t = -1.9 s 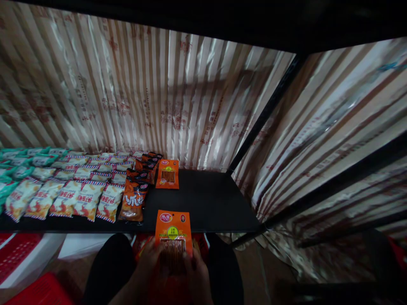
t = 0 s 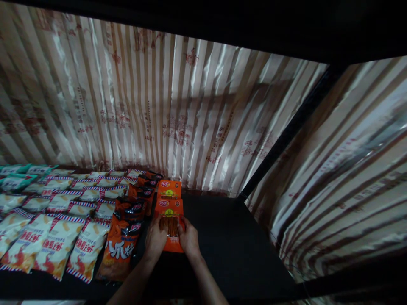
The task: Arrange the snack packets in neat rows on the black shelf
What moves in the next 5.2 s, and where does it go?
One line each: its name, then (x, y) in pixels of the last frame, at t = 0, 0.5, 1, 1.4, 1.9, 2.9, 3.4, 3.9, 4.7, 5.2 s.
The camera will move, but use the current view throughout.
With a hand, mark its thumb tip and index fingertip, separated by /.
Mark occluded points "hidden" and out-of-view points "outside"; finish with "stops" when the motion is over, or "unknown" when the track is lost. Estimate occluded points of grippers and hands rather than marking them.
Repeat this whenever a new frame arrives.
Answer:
orange spicy-strip snack packet: (169, 223) (168, 211) (169, 206) (169, 205) (169, 204) (173, 199) (173, 199) (168, 206) stops
left hand: (163, 225)/(162, 216) (166, 221)/(165, 212) (169, 219)/(167, 211) (168, 219)/(167, 211) (167, 221)/(168, 211) (169, 222)/(167, 208) (168, 223)/(168, 208) (167, 223)/(168, 212) stops
right hand: (180, 223)/(179, 215) (178, 212)/(176, 206) (179, 208)/(177, 202) (179, 208)/(177, 202) (175, 206)/(176, 201) unknown

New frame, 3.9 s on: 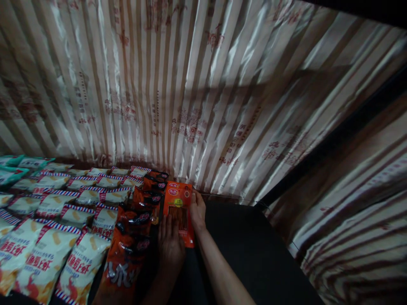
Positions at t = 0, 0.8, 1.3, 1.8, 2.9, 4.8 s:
left hand: (176, 234)/(177, 221) (174, 235)/(176, 222) (175, 234)/(174, 220) (176, 234)/(175, 219) (179, 282)/(185, 265) outside

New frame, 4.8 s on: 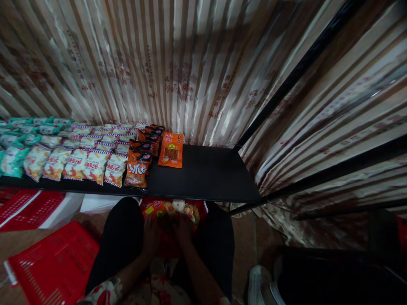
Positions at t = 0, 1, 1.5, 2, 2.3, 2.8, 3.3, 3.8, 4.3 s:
orange spicy-strip snack packet: hidden (167, 226) (166, 232) (167, 235) (166, 236) (165, 237) (168, 242) (172, 239) (176, 218)
left hand: (155, 227)/(158, 218) (156, 228)/(160, 220) (156, 228)/(156, 224) (156, 228)/(155, 224) (157, 228)/(155, 223) (157, 227)/(157, 224) (160, 229)/(160, 225) (163, 224)/(163, 217) (171, 216)/(169, 212)
right hand: (177, 224)/(180, 214) (178, 219)/(177, 218) (174, 220)/(166, 224) (177, 229)/(170, 229) (176, 231)/(169, 233) (171, 239)/(169, 237) unknown

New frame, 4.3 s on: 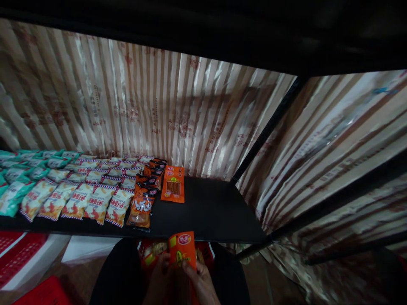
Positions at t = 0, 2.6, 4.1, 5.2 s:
orange spicy-strip snack packet: (183, 265) (175, 244) (175, 196) (174, 192)
left hand: (176, 263)/(173, 258) (171, 231)/(172, 230) (171, 192)/(169, 190) (172, 193)/(170, 187)
right hand: (185, 262)/(178, 267) (189, 235)/(186, 242) (184, 193)/(185, 189) (183, 190)/(182, 187)

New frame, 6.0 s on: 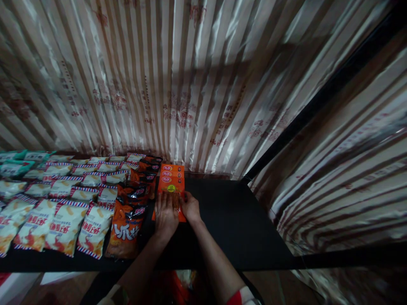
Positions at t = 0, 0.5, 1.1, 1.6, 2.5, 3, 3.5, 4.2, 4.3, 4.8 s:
left hand: (173, 209)/(170, 196) (172, 210)/(171, 199) (173, 211)/(172, 200) (179, 238)/(185, 228) unknown
right hand: (182, 198)/(182, 192) (182, 197)/(181, 192) (183, 199)/(184, 193) (188, 227)/(182, 218) outside/(180, 293) outside/(177, 292) outside/(174, 299) outside outside outside

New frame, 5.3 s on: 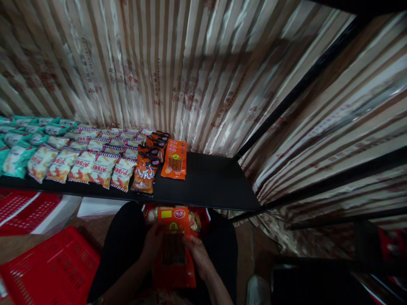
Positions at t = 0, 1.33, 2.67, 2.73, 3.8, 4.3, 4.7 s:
orange spicy-strip snack packet: (174, 246) (181, 233) (175, 216) (176, 213) (178, 182) (178, 175) (179, 171)
left hand: (163, 231)/(166, 226) (173, 221)/(180, 224) unknown
right hand: (184, 236)/(177, 237) (174, 228)/(172, 223) (187, 210)/(184, 211) (188, 208)/(185, 209) (187, 178)/(185, 179) (186, 172)/(187, 169) (187, 169)/(187, 166)

